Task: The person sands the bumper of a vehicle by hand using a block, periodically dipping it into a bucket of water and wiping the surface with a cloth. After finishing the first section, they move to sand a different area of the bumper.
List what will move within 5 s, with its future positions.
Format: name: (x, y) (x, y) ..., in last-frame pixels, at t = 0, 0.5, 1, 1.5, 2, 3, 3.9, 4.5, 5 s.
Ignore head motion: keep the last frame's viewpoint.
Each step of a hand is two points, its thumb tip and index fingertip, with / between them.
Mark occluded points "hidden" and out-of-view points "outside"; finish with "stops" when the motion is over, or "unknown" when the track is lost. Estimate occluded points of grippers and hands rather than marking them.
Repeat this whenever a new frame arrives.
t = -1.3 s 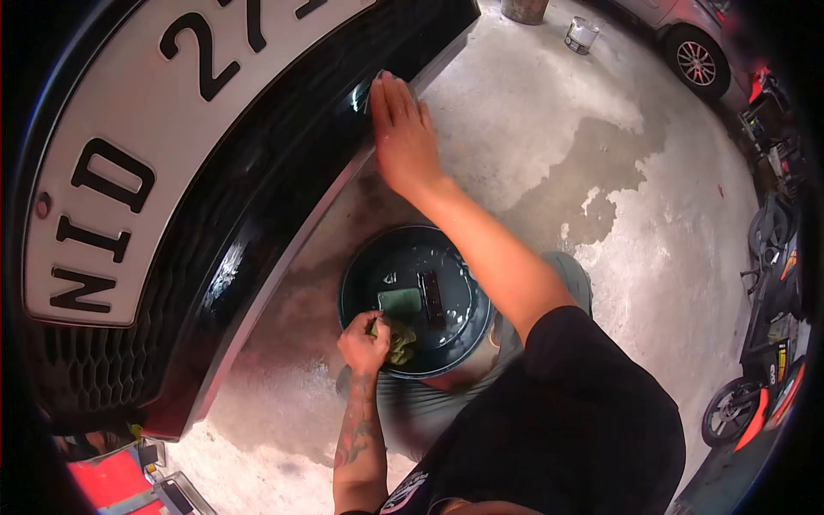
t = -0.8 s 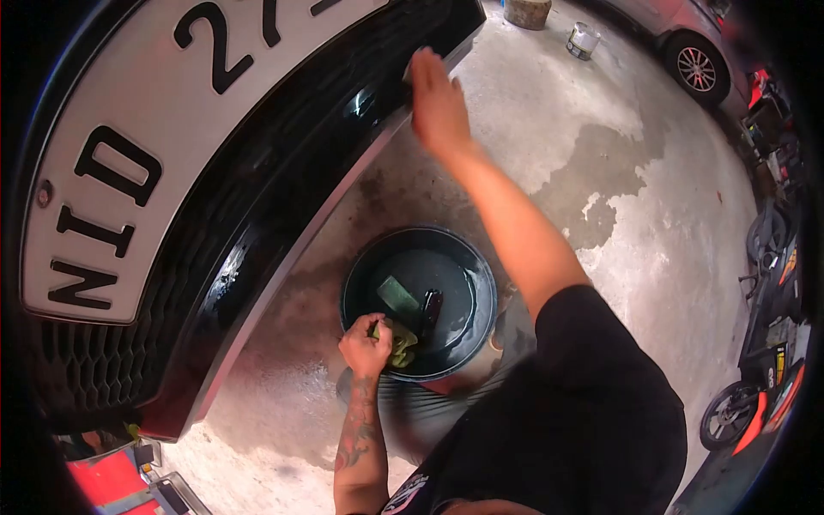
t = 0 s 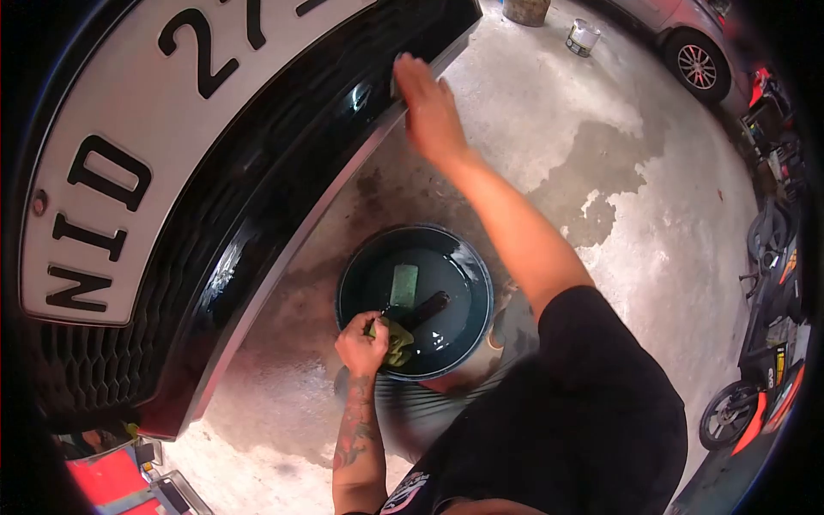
sanding block wrapped in gray sandpaper: (406, 79) (430, 58) (408, 86) (358, 137) (338, 165) (271, 249) (233, 310) (243, 297) (287, 234)
right hand: (420, 103)/(404, 62) (431, 86)/(422, 48) (406, 112)/(391, 74) (353, 170)/(330, 141) (332, 203)/(298, 186) (275, 281)/(244, 276) (243, 335)/(216, 334) (256, 325)/(220, 324) (291, 256)/(257, 238)

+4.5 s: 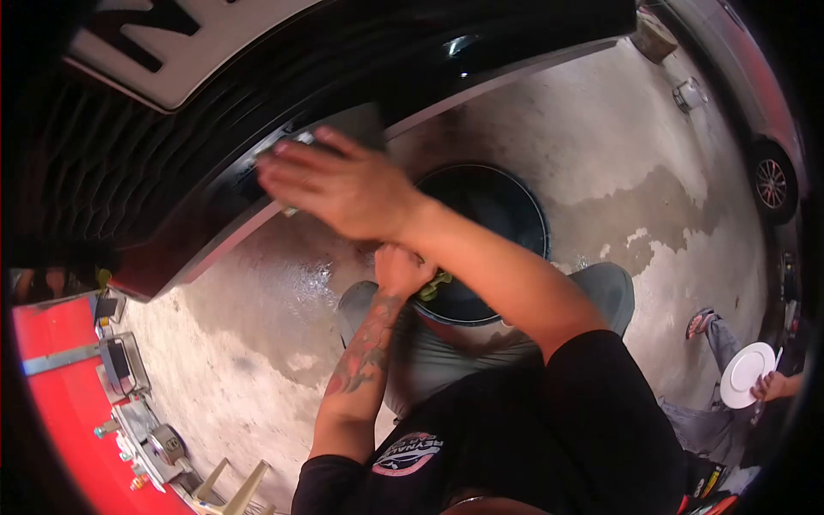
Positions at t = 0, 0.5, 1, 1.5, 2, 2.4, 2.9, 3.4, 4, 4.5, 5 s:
sanding block wrapped in gray sandpaper: (322, 154) (413, 108) (508, 67) (568, 41) (574, 40) (584, 35) (546, 45) (558, 39) (582, 38) (565, 42) (514, 60)
right hand: (321, 192)/(278, 175) (401, 134)/(380, 95) (496, 77)/(489, 46) (551, 58)/(551, 27) (564, 68)/(575, 24) (578, 58)/(588, 20) (549, 60)/(551, 24) (563, 59)/(566, 24) (575, 60)/(584, 22) (573, 64)/(574, 23) (510, 77)/(501, 42)

